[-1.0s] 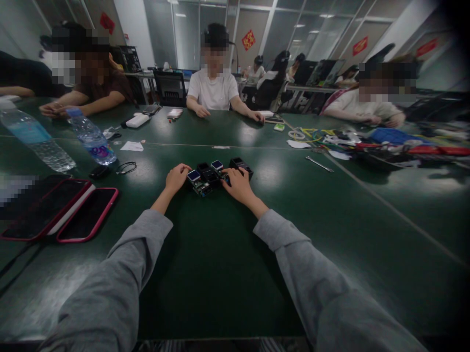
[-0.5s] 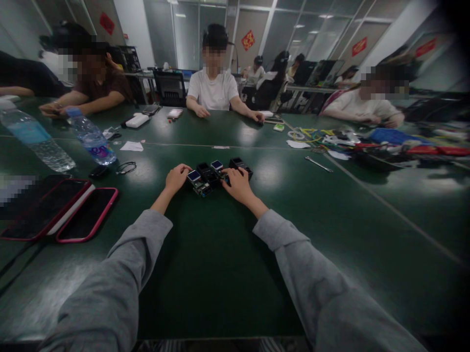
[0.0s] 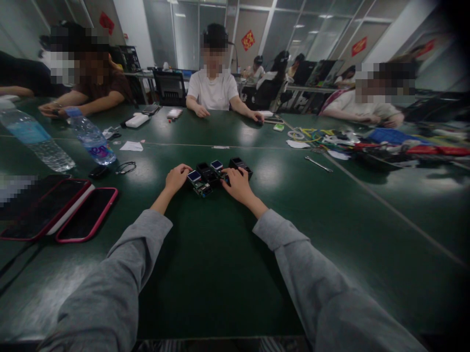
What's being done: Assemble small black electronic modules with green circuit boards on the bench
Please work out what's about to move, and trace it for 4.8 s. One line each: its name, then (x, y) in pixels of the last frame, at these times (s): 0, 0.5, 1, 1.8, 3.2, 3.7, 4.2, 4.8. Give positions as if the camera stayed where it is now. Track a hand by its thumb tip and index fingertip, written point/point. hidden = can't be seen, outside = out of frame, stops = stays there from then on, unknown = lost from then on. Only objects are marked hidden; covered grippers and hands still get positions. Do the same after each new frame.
left hand: (187, 169)/(192, 171) (187, 170)/(192, 171) (188, 170)/(191, 171) (187, 170)/(191, 171) (188, 170)/(192, 171) (188, 170)/(192, 171) (188, 170)/(192, 171) (198, 179)/(197, 167)

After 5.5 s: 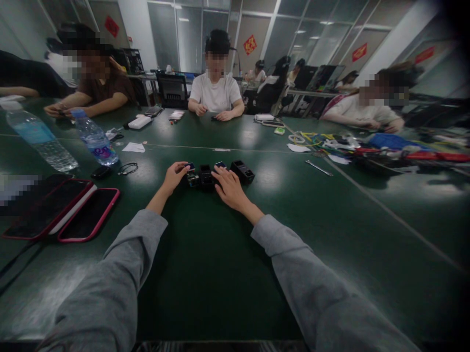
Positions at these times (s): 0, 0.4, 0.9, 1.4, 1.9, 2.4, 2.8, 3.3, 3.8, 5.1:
green circuit board with small display: (221, 168) (222, 169) (222, 173) (225, 174) (225, 174) (225, 174) (225, 174) (225, 174) (225, 174) (228, 177)
black plastic module case: (242, 172) (242, 172) (242, 172) (238, 171) (239, 169) (241, 170) (248, 168) (278, 201) hidden (392, 218)
left hand: (189, 167)/(188, 164) (187, 165)/(187, 162) (192, 169)/(189, 161) (191, 169)/(191, 161) (209, 186)/(210, 174) (171, 164)/(177, 165) (173, 165)/(179, 166) (172, 166)/(178, 167) (174, 166)/(180, 168) (177, 166)/(182, 168)
right hand: (218, 185)/(213, 172) (220, 183)/(214, 174) (226, 180)/(223, 171) (239, 176)/(241, 165) (245, 173)/(246, 167) (242, 171)/(246, 167) (257, 166)/(255, 168) (287, 211)/(288, 195) unknown

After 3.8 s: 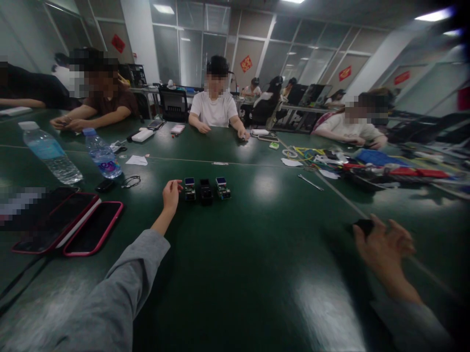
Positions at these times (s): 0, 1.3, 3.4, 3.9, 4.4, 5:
green circuit board with small display: (223, 188) (226, 192) hidden hidden hidden (237, 179)
black plastic module case: hidden (370, 235) (370, 235) hidden hidden (236, 183)

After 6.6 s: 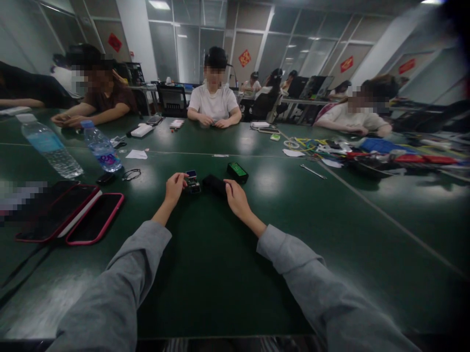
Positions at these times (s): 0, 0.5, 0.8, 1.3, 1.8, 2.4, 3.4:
green circuit board with small display: (192, 182) (193, 183) (193, 183) (192, 183) (193, 182) (198, 193) (202, 197)
black plastic module case: (215, 186) (217, 186) (219, 188) (353, 240) (409, 249) stops
right hand: (226, 186)/(223, 180) (227, 186)/(224, 182) (220, 193)/(224, 181) (341, 253)/(341, 231) unknown

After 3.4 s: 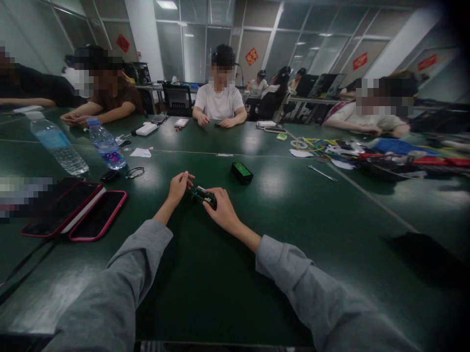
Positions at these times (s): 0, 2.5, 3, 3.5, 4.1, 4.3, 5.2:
green circuit board with small display: (205, 197) hidden hidden hidden (206, 185) stops
black plastic module case: (430, 258) (430, 258) hidden hidden (200, 194) (200, 192) (201, 190)

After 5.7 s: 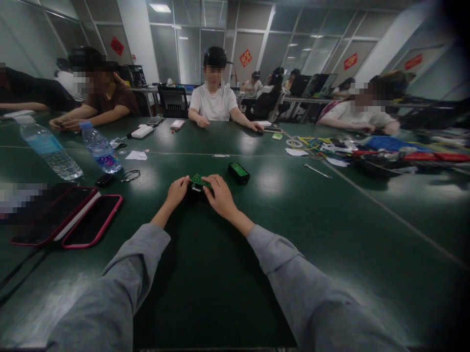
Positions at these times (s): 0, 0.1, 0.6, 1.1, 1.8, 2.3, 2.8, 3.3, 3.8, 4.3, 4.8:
right hand: (206, 188)/(202, 179) (206, 188)/(202, 180) (203, 195)/(201, 184) (203, 194)/(202, 186) stops

